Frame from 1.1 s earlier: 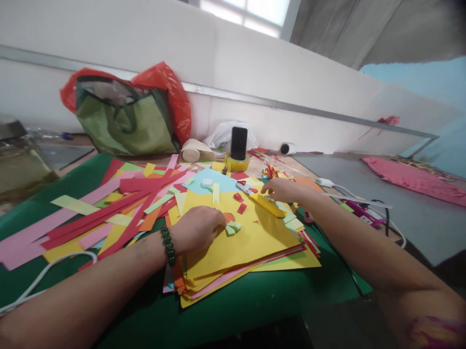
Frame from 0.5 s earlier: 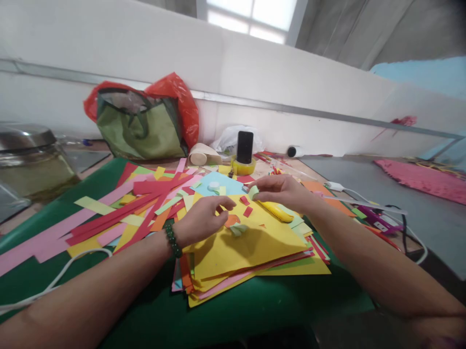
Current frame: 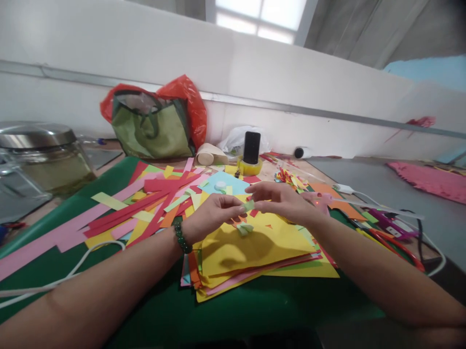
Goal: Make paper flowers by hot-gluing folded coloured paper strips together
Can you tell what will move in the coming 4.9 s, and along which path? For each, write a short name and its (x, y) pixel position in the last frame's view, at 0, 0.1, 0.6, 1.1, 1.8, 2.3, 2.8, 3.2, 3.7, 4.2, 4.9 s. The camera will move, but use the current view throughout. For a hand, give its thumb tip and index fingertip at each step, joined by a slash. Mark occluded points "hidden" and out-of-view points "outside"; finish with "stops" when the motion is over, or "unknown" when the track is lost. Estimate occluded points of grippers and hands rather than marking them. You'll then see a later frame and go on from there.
folded light green paper petal: (248, 207) (247, 209) (250, 210) (249, 218) (250, 222) (250, 224) hidden hidden hidden hidden hidden
left hand: (249, 210)/(246, 215) (248, 209)/(247, 214) (234, 228)/(237, 238) (230, 228)/(235, 239) (233, 227)/(241, 231) (232, 228)/(240, 231) (231, 224)/(237, 222) (231, 224)/(238, 222) (230, 225)/(237, 224) stops
right hand: (251, 209)/(244, 197) (248, 207)/(246, 198) (250, 210)/(251, 209) (250, 217)/(249, 219) (250, 219)/(249, 221) (249, 219)/(249, 222) (245, 220)/(247, 221) (246, 220)/(248, 219) (243, 221)/(246, 216) (243, 222)/(246, 215) (246, 211)/(248, 214)

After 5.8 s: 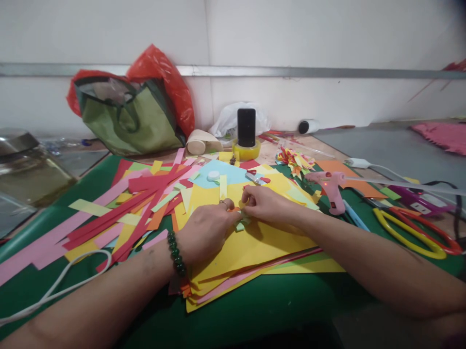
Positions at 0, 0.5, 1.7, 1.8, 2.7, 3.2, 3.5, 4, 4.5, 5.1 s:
orange paper disc with green petals: (240, 221) (240, 219) (238, 217) (238, 220) (239, 227) (239, 225) (254, 214) (256, 221) stops
left hand: (225, 224)/(235, 224) (218, 225)/(235, 218) (227, 213)/(222, 215) (226, 212)/(223, 214) (229, 221)/(227, 215) (217, 215)/(226, 210) (231, 211)/(228, 209) (232, 214)/(232, 210) stops
right hand: (247, 210)/(244, 205) (245, 203)/(244, 206) (238, 197)/(253, 213) (237, 200)/(254, 216) (241, 207)/(232, 203) (242, 209)/(235, 211) (259, 190)/(246, 191) (250, 216)/(247, 214) (253, 216)/(254, 215) (256, 217)/(250, 213)

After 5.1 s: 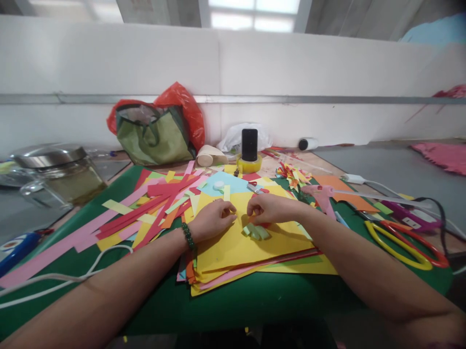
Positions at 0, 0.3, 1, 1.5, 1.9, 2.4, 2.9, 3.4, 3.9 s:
orange paper disc with green petals: (255, 228) (248, 227) (231, 210) (200, 174) (202, 179) (213, 190) (215, 194) (216, 197) (182, 175)
left hand: (235, 216)/(236, 214) (247, 221)/(245, 222) (232, 208)/(230, 214) (198, 173)/(197, 173) (188, 169)/(190, 167) (214, 189)/(219, 189) unknown
right hand: (255, 222)/(250, 219) (244, 218)/(244, 219) (257, 206)/(251, 205) (248, 198)/(253, 207) (256, 196)/(250, 191) (259, 197)/(240, 190) (269, 170)/(270, 157) (250, 182)/(249, 184) (272, 164)/(271, 160)

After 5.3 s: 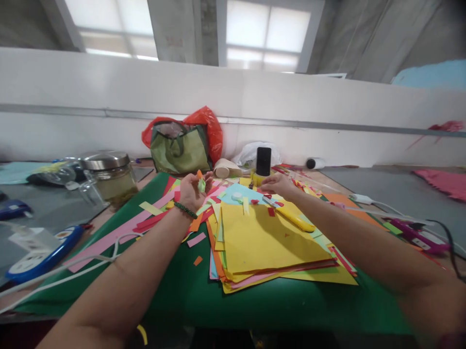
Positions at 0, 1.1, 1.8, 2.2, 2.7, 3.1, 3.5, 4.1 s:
orange paper disc with green petals: (201, 182) (223, 195) (225, 182) (251, 219) (258, 235) (256, 235) (257, 238) (258, 241)
left hand: (202, 179)/(203, 176) (224, 194)/(227, 192) (221, 184)/(217, 185) (250, 217)/(243, 219) (261, 229)/(251, 234) (262, 230)/(248, 237) (260, 234)/(254, 237) (254, 236)/(255, 237)

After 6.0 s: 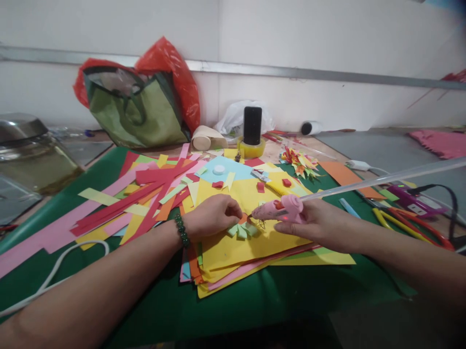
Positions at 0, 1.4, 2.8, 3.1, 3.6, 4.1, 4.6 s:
folded light green paper petal: (263, 207) (263, 207) (251, 213) (251, 221) stops
pink hot glue gun: (282, 209) (351, 165) (336, 185) stops
right hand: (272, 227)/(272, 227) (327, 171)/(341, 188) (253, 210)/(255, 208) (247, 216)/(253, 215) (251, 220)/(254, 218) (254, 219)/(252, 219) (255, 220)/(251, 221)

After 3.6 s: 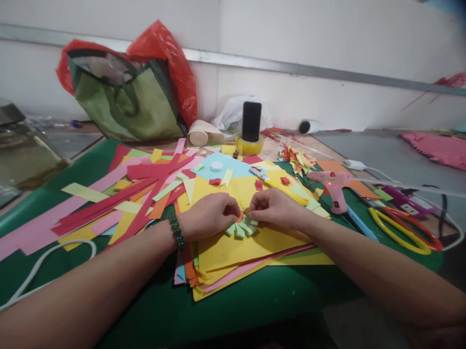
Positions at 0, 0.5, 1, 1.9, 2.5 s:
left hand: (233, 217)/(238, 219) (233, 219)/(241, 220) (228, 217)/(239, 220) (222, 214)/(240, 219) (224, 215)/(240, 220)

